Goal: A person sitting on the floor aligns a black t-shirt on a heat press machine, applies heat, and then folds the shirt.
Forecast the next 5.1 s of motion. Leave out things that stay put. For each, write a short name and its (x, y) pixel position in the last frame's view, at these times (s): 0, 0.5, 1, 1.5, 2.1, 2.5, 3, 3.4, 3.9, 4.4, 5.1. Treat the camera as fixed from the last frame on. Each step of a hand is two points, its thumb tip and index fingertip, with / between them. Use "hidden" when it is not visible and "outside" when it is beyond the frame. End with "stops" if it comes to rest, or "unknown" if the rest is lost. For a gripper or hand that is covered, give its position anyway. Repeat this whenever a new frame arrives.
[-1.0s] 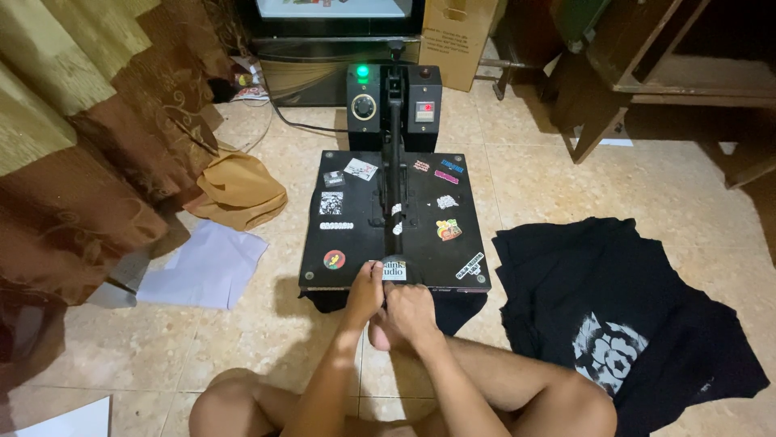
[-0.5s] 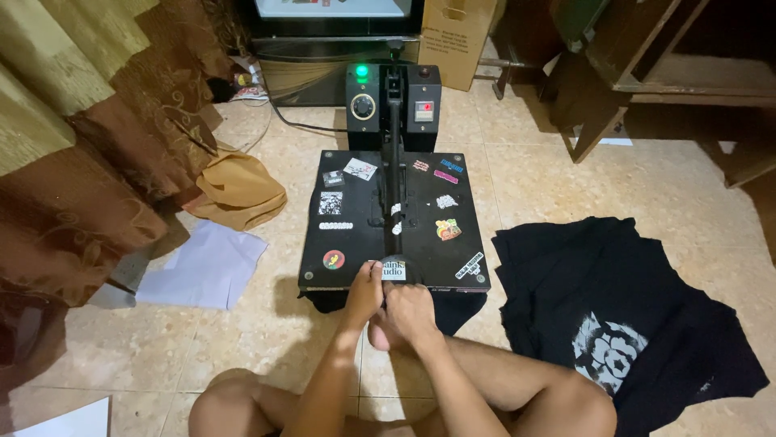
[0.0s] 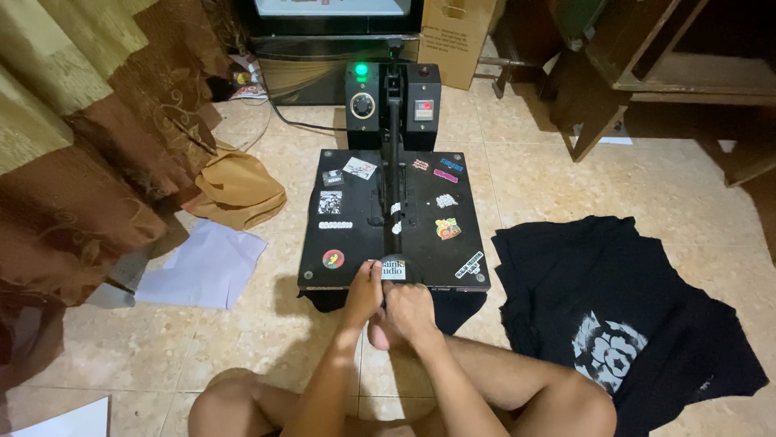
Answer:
left hand: (377, 262)/(381, 263) (377, 263)/(380, 263) (378, 261)/(382, 263) (377, 262)/(381, 263) (378, 263)/(380, 265) (378, 261)/(380, 267) (378, 261)/(387, 274) (377, 257)/(385, 278) (377, 255)/(383, 279) (379, 216)/(374, 229) (377, 227)/(376, 219)
right hand: (382, 304)/(389, 299) (385, 304)/(389, 297) (381, 301)/(389, 298) (383, 303)/(388, 298) (383, 303)/(390, 299) (382, 304)/(395, 302) (379, 307)/(387, 303) (376, 322)/(383, 319) (386, 279)/(391, 272) (372, 264)/(386, 260) (391, 251)/(394, 251)

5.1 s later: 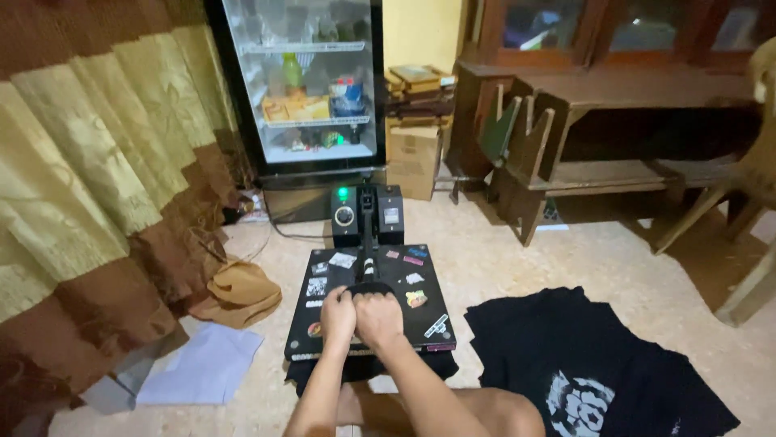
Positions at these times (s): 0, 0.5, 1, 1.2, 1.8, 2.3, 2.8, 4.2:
black stickered heat press lid with handle: (369, 295) (360, 265) (357, 253) (357, 251) (350, 252) (346, 248) (356, 242) (356, 242)
left hand: (346, 290)/(346, 287) (348, 293)/(361, 301) (340, 153)/(338, 138) (334, 132)/(323, 113) (328, 194)/(332, 188) (353, 181)/(355, 173) (355, 252)/(362, 244) (369, 353)/(361, 334)
right hand: (357, 307)/(360, 308) (344, 185)/(346, 184) (330, 148)/(331, 150) (323, 132)/(322, 119) (331, 150)/(330, 111) (344, 133)/(347, 84) (335, 196)/(340, 157) (372, 354)/(382, 336)

